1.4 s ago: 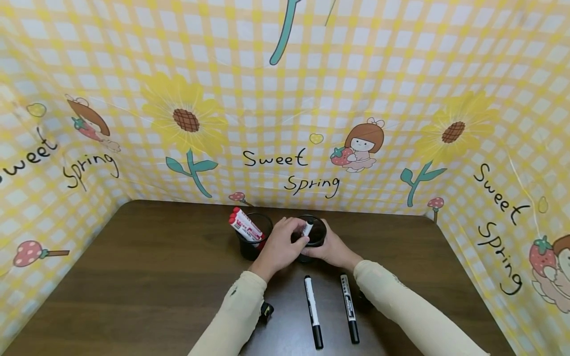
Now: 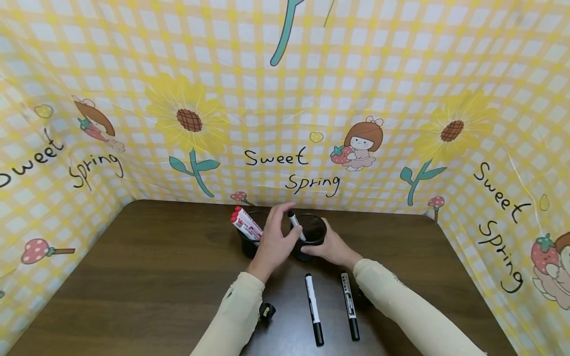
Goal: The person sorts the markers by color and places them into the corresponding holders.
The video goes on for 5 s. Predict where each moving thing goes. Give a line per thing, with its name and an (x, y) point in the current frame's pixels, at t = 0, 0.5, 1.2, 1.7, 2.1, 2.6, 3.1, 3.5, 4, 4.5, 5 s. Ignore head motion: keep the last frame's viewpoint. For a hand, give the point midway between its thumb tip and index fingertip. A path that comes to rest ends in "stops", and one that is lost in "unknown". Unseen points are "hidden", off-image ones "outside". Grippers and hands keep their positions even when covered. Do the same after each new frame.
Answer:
black-capped white marker: (297, 226) (307, 238) (306, 229) stops
black-capped white marker: (314, 309) (314, 309) (316, 315) (317, 291) (318, 285) (314, 281) (311, 255) (304, 235) (298, 220) (296, 222) (298, 225)
left hand: (289, 214) (296, 243) (311, 286) (307, 286) (310, 280) (305, 277) (305, 251) (298, 224) (288, 211) (286, 214) (289, 217)

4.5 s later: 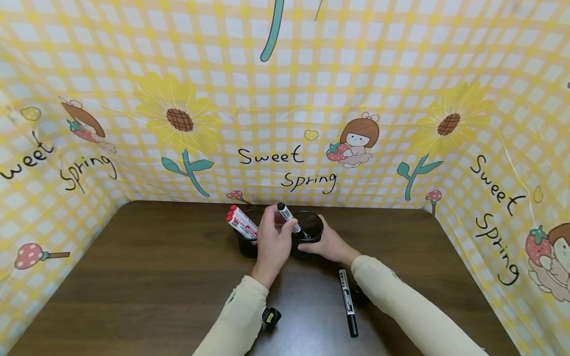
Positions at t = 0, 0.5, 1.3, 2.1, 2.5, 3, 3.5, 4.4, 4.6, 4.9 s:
black-capped white marker: (306, 236) (306, 236) hidden hidden hidden hidden (293, 226) (297, 222) stops
black-capped white marker: (293, 222) (294, 224) (302, 225) (304, 225) (301, 229) (302, 230) (304, 222) stops
left hand: (282, 214) (285, 217) (295, 221) (300, 223) (299, 220) (298, 219) (279, 212) (344, 301) (342, 302) (344, 307)

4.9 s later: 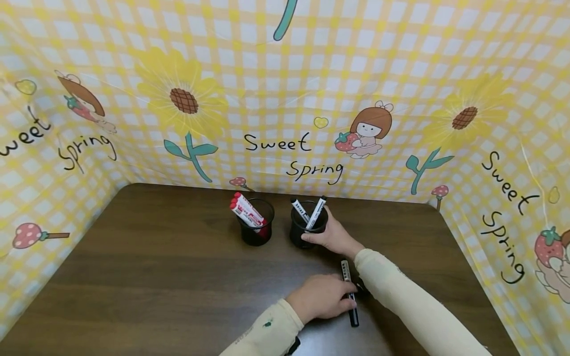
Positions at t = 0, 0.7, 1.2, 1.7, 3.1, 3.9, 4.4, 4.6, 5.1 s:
black-capped white marker: (350, 294) (329, 290) (322, 276) (327, 255) (313, 241) (301, 201) (300, 201) (304, 203) (305, 204)
left hand: (345, 298) (314, 288) (308, 276) (315, 259) (308, 238) (295, 195) (293, 198) stops

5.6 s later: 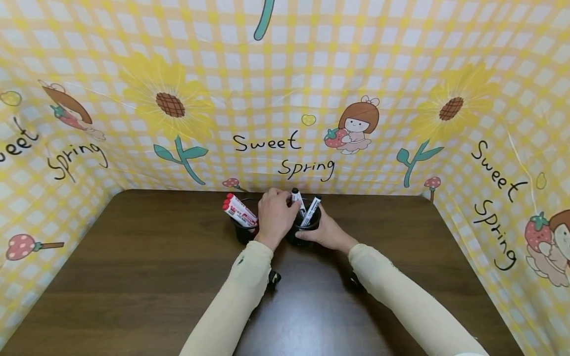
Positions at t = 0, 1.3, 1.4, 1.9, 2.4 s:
black-capped white marker: (301, 215) (306, 206) (311, 206) stops
black-capped white marker: (298, 205) (310, 204) (315, 207) stops
left hand: (286, 198) (298, 188) (303, 192) (309, 202) (303, 199)

